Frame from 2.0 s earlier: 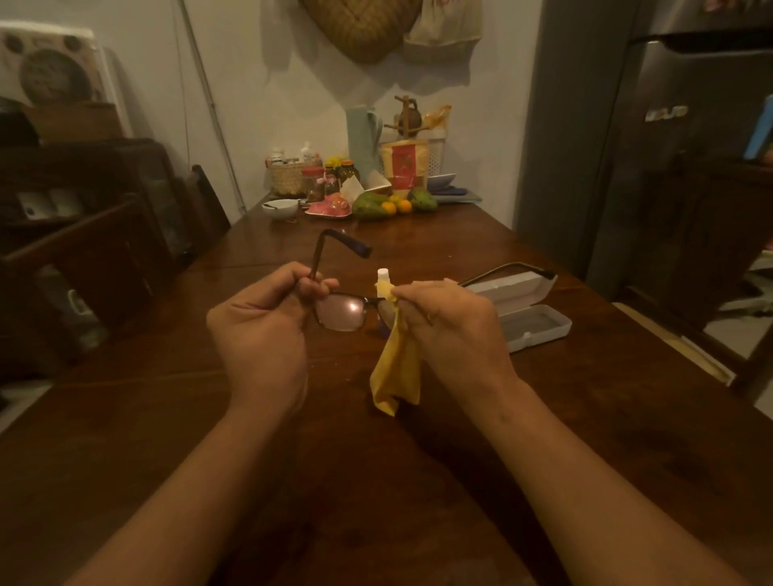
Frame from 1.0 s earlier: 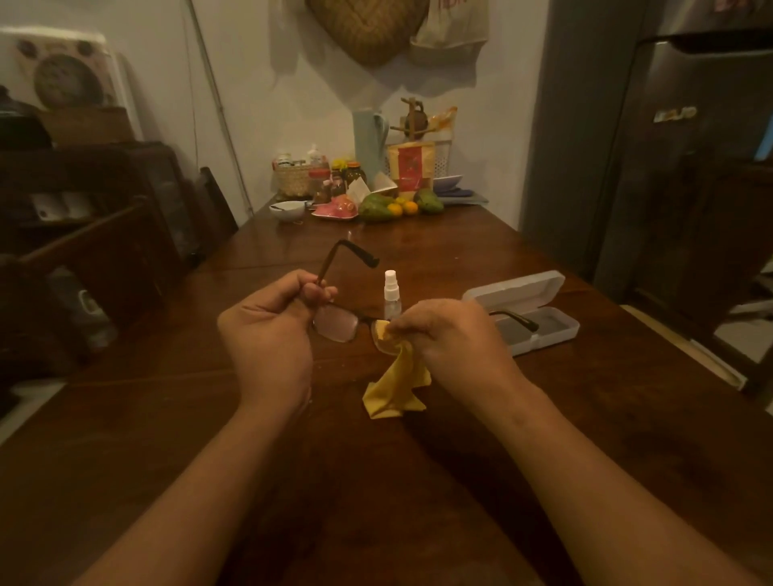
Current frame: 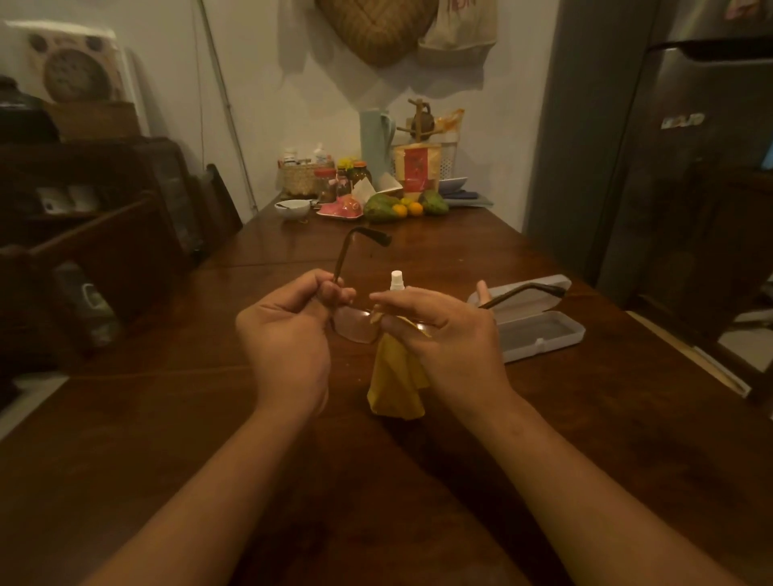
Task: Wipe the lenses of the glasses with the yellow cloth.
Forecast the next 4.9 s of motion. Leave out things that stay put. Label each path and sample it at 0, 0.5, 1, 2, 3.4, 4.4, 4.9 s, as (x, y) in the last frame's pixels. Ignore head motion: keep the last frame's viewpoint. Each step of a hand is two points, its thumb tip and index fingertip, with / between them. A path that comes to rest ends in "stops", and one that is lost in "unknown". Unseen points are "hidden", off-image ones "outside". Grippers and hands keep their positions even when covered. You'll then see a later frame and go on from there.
dark-framed eyeglasses: (372, 317) (367, 321) (374, 323) (380, 317) (380, 299) (352, 307) (376, 300)
yellow cloth: (395, 376) (390, 380) (391, 382) (404, 363) (355, 365) (363, 374) (353, 380)
left hand: (329, 287)/(344, 276) (330, 288)/(343, 279) (326, 286)/(342, 277) (333, 287)/(349, 278) (326, 280)/(339, 269) (294, 269)/(296, 255) (315, 281)/(327, 266)
right hand: (385, 317)/(377, 289) (381, 334)/(365, 319) (378, 347)/(361, 334) (399, 300)/(390, 291) (372, 324)/(390, 303) (375, 324)/(373, 317) (368, 335)/(379, 320)

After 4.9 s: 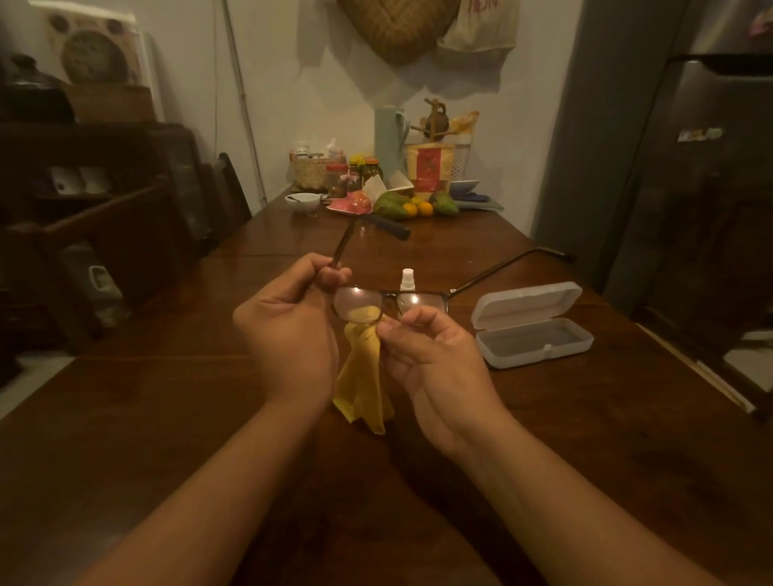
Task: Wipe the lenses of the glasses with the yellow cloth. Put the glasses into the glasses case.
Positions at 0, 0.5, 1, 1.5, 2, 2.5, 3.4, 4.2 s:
dark-framed eyeglasses: (390, 296) (375, 296) (355, 313) (369, 319) (365, 319) (359, 328) (346, 311) (369, 326)
yellow cloth: (362, 375) (362, 381) (363, 388) (368, 387) (378, 387) (366, 399) (371, 423) (371, 423)
left hand: (329, 273)/(345, 259) (313, 262)/(319, 243) (328, 276)/(344, 262) (326, 272)/(336, 257) (342, 281)/(358, 274) (321, 272)/(334, 266) (286, 265)/(291, 259) (315, 273)/(320, 262)
right hand: (379, 331)/(391, 316) (370, 341)/(387, 329) (371, 342)/(357, 319) (389, 338)/(379, 330) (386, 331)/(376, 315) (373, 356)/(354, 350) (418, 292)/(435, 278) (413, 324)/(415, 312)

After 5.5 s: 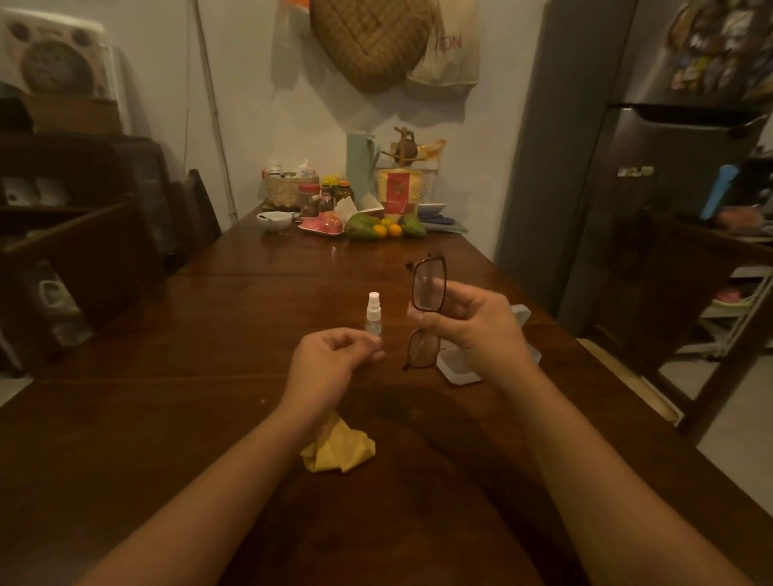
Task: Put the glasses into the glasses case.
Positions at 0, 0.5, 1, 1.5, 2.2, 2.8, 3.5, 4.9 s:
dark-framed eyeglasses: (425, 315) (489, 325) (497, 342) (481, 350) (491, 353) hidden hidden hidden
translucent plastic glasses case: (481, 358) (481, 358) (481, 358) (481, 358) (503, 343) (506, 349) (508, 350) (513, 350)
left hand: (373, 338)/(380, 339) (431, 378)/(436, 360) (436, 381)/(442, 359) (435, 380)/(442, 356) (472, 334)/(453, 309) (477, 353)/(470, 333) (465, 358)/(463, 342) (461, 360)/(476, 356)
right hand: (411, 317)/(416, 283) (471, 331)/(463, 312) (490, 347)/(470, 334) (483, 350)/(461, 344) (518, 282)/(518, 302) (516, 327)/(527, 332) (514, 340)/(518, 350) (526, 355)/(514, 355)

